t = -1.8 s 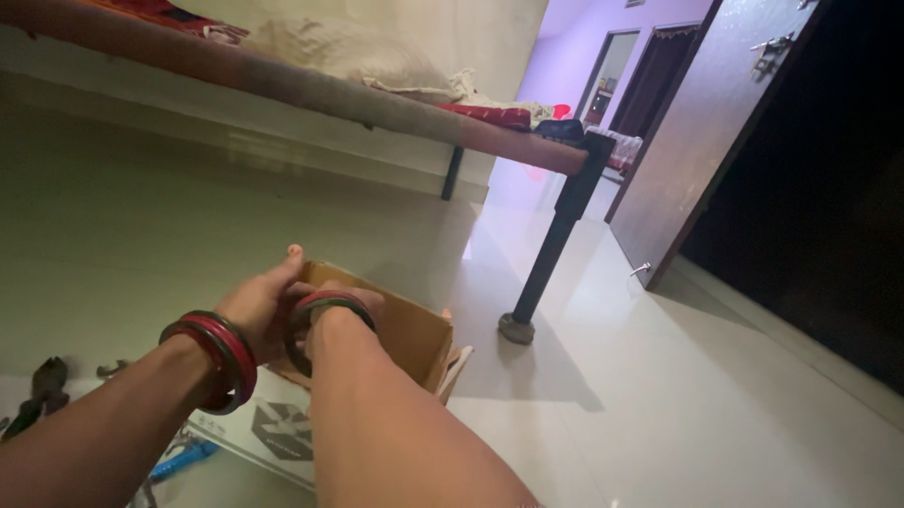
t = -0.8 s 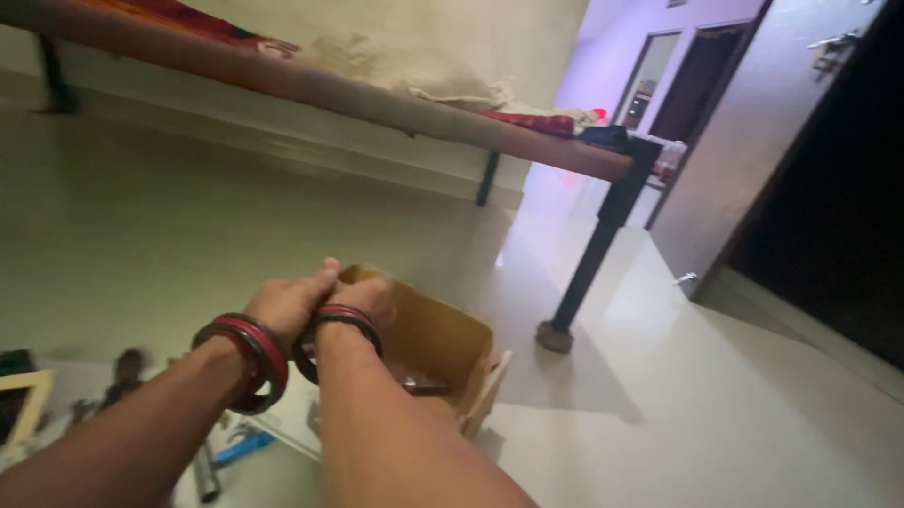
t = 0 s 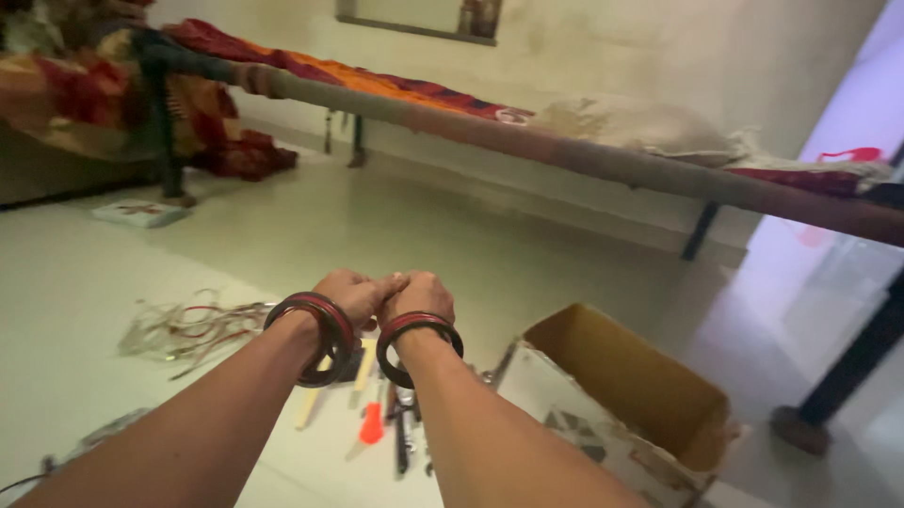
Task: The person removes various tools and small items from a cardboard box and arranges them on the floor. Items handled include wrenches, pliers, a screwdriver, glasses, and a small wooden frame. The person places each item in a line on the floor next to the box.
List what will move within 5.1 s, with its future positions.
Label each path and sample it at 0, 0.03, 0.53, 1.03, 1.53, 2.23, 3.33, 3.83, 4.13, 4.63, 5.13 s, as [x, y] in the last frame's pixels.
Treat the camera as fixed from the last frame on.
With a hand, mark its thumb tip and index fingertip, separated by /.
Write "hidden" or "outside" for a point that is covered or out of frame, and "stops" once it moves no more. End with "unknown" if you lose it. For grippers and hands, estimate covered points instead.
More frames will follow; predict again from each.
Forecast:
white light bulb: hidden hidden outside outside outside hidden hidden [54, 396] [156, 311] [324, 264] [460, 270]
small gray metal part: hidden hidden hidden hidden hidden hidden hidden [5, 431] [121, 339] [299, 282] [436, 281]
left hand: [404, 276]/[391, 304] [394, 275]/[384, 306] [156, 328]/[149, 353] outside outside outside outside outside [109, 358]/[108, 347] [298, 295]/[295, 289] [436, 292]/[430, 288]
right hand: [385, 283]/[391, 290] [375, 283]/[381, 291] [186, 350]/[182, 337] outside outside outside outside/[32, 495] [69, 395]/[89, 390] [173, 314]/[185, 320] [325, 276]/[337, 276] [455, 285]/[471, 281]

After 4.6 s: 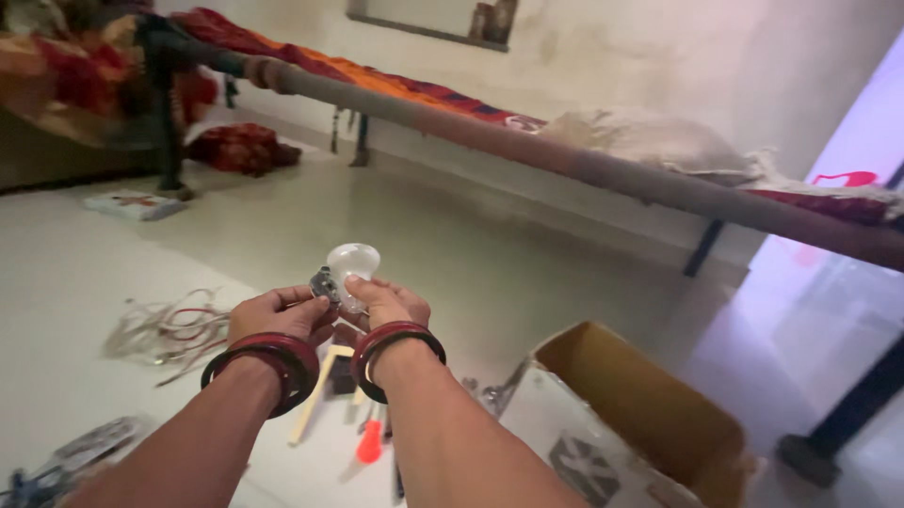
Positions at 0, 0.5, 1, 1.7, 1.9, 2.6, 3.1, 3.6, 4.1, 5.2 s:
white light bulb: [353, 267] [492, 279] [582, 304] [679, 377] [674, 377] hidden hidden [670, 480] [670, 480] hidden
small gray metal part: [323, 284] [463, 289] [548, 303] hidden hidden hidden hidden hidden hidden hidden
left hand: [323, 297]/[319, 290] [463, 300]/[456, 295] [543, 315]/[525, 304] [654, 359]/[635, 389] [657, 368]/[629, 392] [654, 409]/[631, 424] [666, 408]/[644, 413] [574, 350]/[561, 345] [464, 337]/[461, 327] [248, 359]/[259, 347]
right hand: [353, 279]/[363, 279] [486, 294]/[499, 291] [575, 315]/[582, 314] [654, 383]/[652, 379] [646, 386]/[646, 386] [635, 421]/[634, 433] [641, 415]/[641, 430] [592, 369]/[582, 358] [496, 348]/[483, 333] [271, 377]/[256, 357]

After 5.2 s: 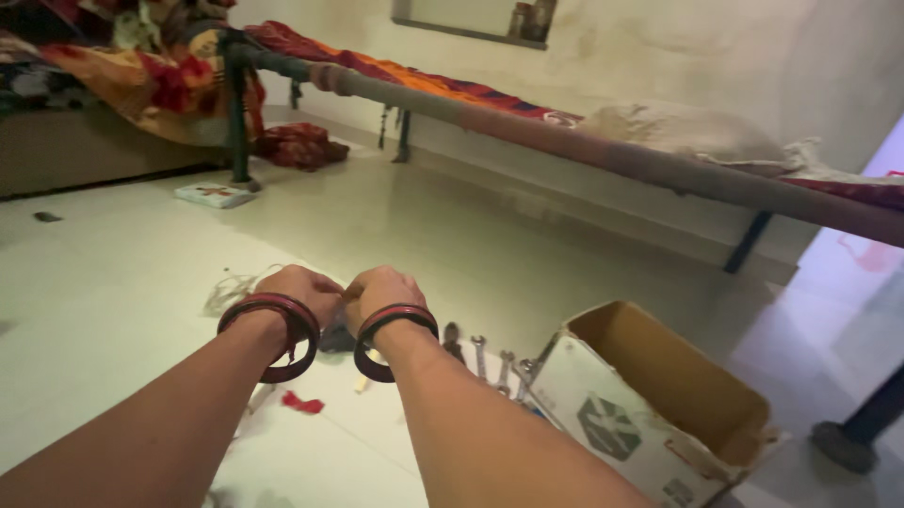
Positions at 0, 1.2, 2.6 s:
left hand: [337, 300]/[342, 294] [114, 387]/[138, 381] [149, 427]/[157, 413]
right hand: [358, 310]/[345, 296] [135, 391]/[122, 378] [155, 422]/[173, 415]

